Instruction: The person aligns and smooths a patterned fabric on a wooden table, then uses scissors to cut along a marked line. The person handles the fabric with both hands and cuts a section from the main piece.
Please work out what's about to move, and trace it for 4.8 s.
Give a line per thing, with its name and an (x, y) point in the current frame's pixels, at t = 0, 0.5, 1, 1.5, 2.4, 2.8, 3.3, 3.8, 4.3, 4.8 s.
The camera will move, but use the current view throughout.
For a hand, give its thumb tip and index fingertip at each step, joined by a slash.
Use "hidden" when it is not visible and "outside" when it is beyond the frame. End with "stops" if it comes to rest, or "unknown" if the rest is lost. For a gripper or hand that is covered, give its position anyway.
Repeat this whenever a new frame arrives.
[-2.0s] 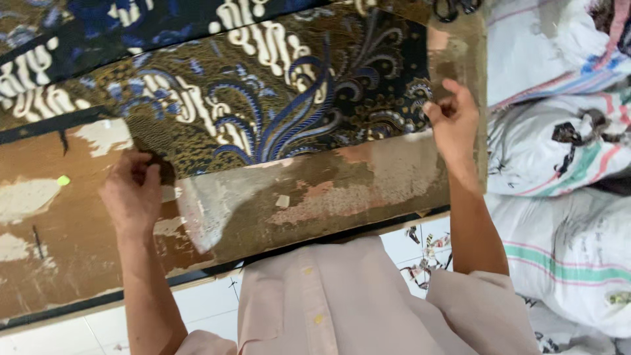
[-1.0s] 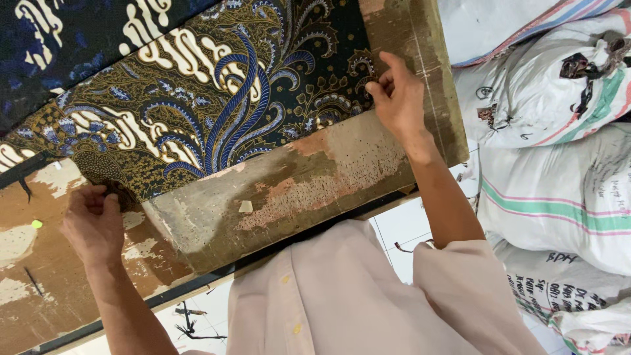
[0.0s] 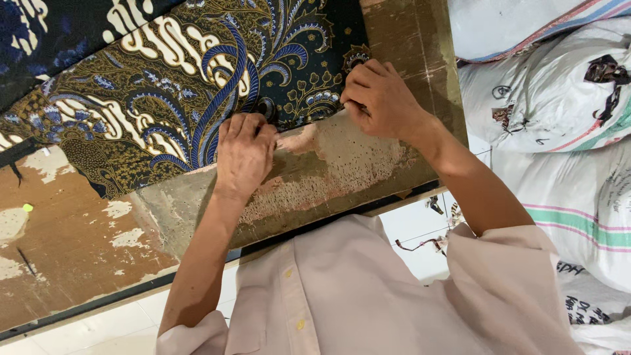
patterned batik fabric: (187, 94) (185, 97) (188, 96) (188, 96) (180, 102) (167, 102) (64, 66) outside (67, 67) (69, 78)
left hand: (270, 131)/(268, 131) (272, 130)/(266, 127) (277, 144)/(271, 131) (272, 133)/(269, 130) (276, 128)/(247, 89) (146, 165)/(105, 135) (199, 149)/(165, 113) (193, 165)/(154, 126) (208, 167)/(194, 155) (80, 198)/(87, 190)
right hand: (347, 102)/(348, 102) (348, 113)/(344, 103) (344, 106)/(348, 105) (343, 106)/(350, 103) (302, 116)/(302, 73) (290, 108)/(293, 62) outside outside (313, 124)/(292, 118) (347, 113)/(338, 95)

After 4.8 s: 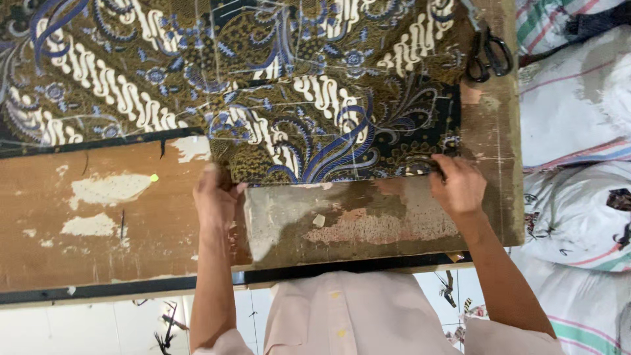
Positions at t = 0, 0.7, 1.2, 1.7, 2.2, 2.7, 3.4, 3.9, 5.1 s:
patterned batik fabric: (261, 84) (279, 108) (297, 107) (308, 109) (310, 109) (299, 114) (301, 112) (311, 103) (291, 99)
left hand: (219, 166)/(223, 163) (229, 172)/(229, 164) (226, 172)/(225, 167) (230, 170)/(225, 163) (224, 170)/(220, 165) (222, 175)/(219, 168) (300, 166)/(286, 144) (331, 161)/(316, 131) (315, 163)/(288, 137)
right hand: (438, 173)/(436, 158) (453, 146)/(461, 135) (457, 155)/(460, 159) (459, 164)/(462, 166) (454, 167)/(459, 173) (455, 162)/(461, 163) (460, 160)/(464, 165) (469, 166)/(474, 166) (424, 150)/(451, 125)

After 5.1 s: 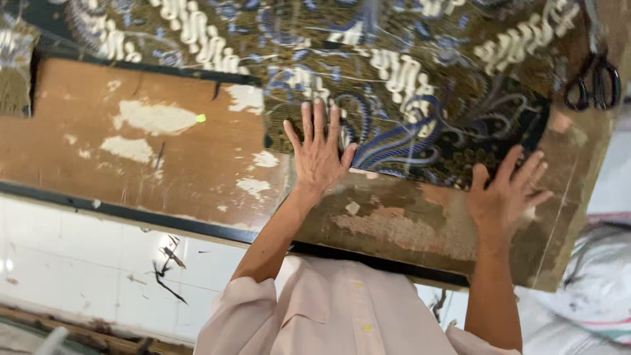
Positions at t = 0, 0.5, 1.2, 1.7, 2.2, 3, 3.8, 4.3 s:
patterned batik fabric: (355, 64) (355, 64) (332, 57) (334, 59) (334, 59) (343, 54) (355, 53) (355, 53)
left hand: (359, 143)/(339, 106) (346, 145)/(328, 113) (335, 147)/(316, 112) (340, 144)/(324, 105) (354, 144)/(345, 106) (352, 138)/(331, 101) (367, 144)/(366, 106) (379, 152)/(369, 108)
right hand: (479, 166)/(517, 149) (446, 162)/(476, 140) (287, 73)/(293, 73) (341, 143)/(339, 120) (367, 114)/(365, 102) (290, 72)/(295, 66) (392, 154)/(405, 123) (451, 161)/(478, 136)

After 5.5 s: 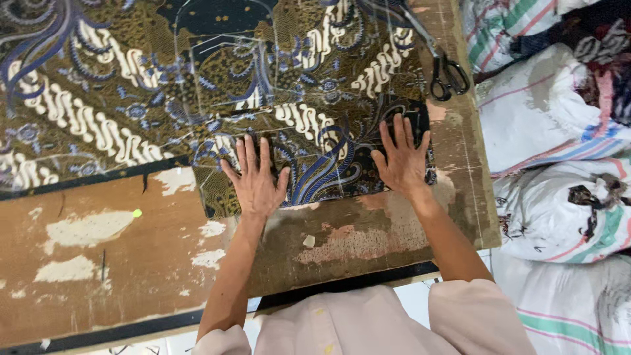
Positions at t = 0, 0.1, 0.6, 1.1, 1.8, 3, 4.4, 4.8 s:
black-handled scissors: (439, 54) (439, 54) (439, 54) (439, 54) (439, 54) (439, 54) (445, 56) (447, 74)
left hand: (286, 168)/(262, 137) (279, 173)/(255, 144) (260, 187)/(234, 162) (261, 186)/(238, 159) (267, 182)/(242, 157) (410, 155)/(411, 125) (386, 146)/(371, 116) (379, 149)/(364, 119)
right hand: (374, 150)/(384, 123) (374, 149)/(383, 121) (376, 156)/(385, 127) (395, 146)/(411, 117) (448, 131)/(456, 117) (420, 152)/(431, 145) (451, 76)/(456, 65) (448, 98)/(458, 80)

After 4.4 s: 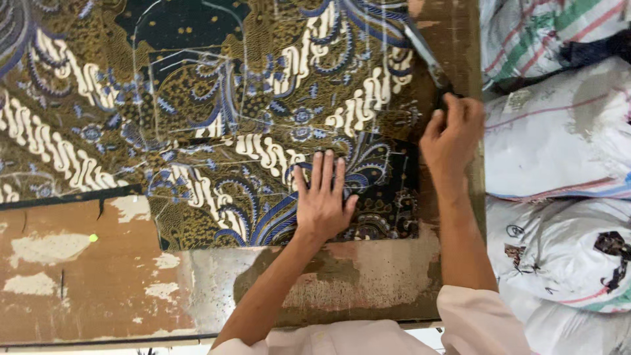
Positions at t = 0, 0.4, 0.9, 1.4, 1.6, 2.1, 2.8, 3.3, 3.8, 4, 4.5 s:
black-handled scissors: (441, 81) (445, 100) (454, 222) (351, 298) (358, 301) (391, 275) (395, 259) (399, 249) (403, 236) (403, 237) (406, 226)
left hand: (355, 195)/(339, 160) (348, 197)/(332, 162) (268, 248)/(267, 236) (315, 249)/(314, 237) (322, 252)/(321, 240) (389, 202)/(390, 179) (394, 201)/(394, 178) stops
right hand: (438, 116)/(445, 103) (436, 138)/(449, 119) (458, 282)/(433, 254) (353, 345)/(349, 343) (362, 338)/(358, 339) (384, 306)/(385, 312) (387, 289)/(392, 298) (391, 275)/(393, 282) (394, 262)/(397, 271) (395, 263)/(398, 272) (398, 252)/(402, 262)

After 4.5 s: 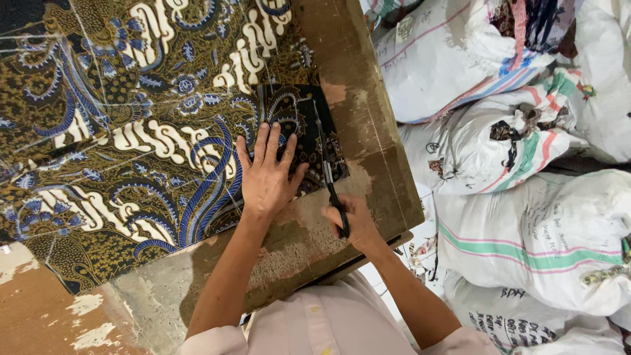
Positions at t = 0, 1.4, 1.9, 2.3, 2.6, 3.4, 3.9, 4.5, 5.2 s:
black-handled scissors: (329, 180) (349, 193) (373, 173) (357, 175) (335, 168) (334, 147) (345, 137) (319, 128) (255, 110)
narrow dark fabric strip: (335, 148) hidden (286, 175) (296, 191) (302, 198) (304, 169) (312, 172) (314, 166) hidden
left hand: (305, 164)/(293, 136) (309, 184)/(298, 166) (293, 187)/(280, 183) (303, 202)/(295, 202) (314, 208)/(304, 209) (319, 189)/(304, 186) (319, 185)/(306, 179) (323, 181)/(310, 175) (300, 265)/(288, 267)
right hand: (324, 208)/(332, 216) (356, 226)/(360, 230) (394, 203)/(394, 200) (386, 184)/(404, 179) (367, 176)/(380, 157) (366, 159)/(374, 149) (385, 135)/(393, 122) (355, 123)/(356, 107) (292, 124)/(291, 111)

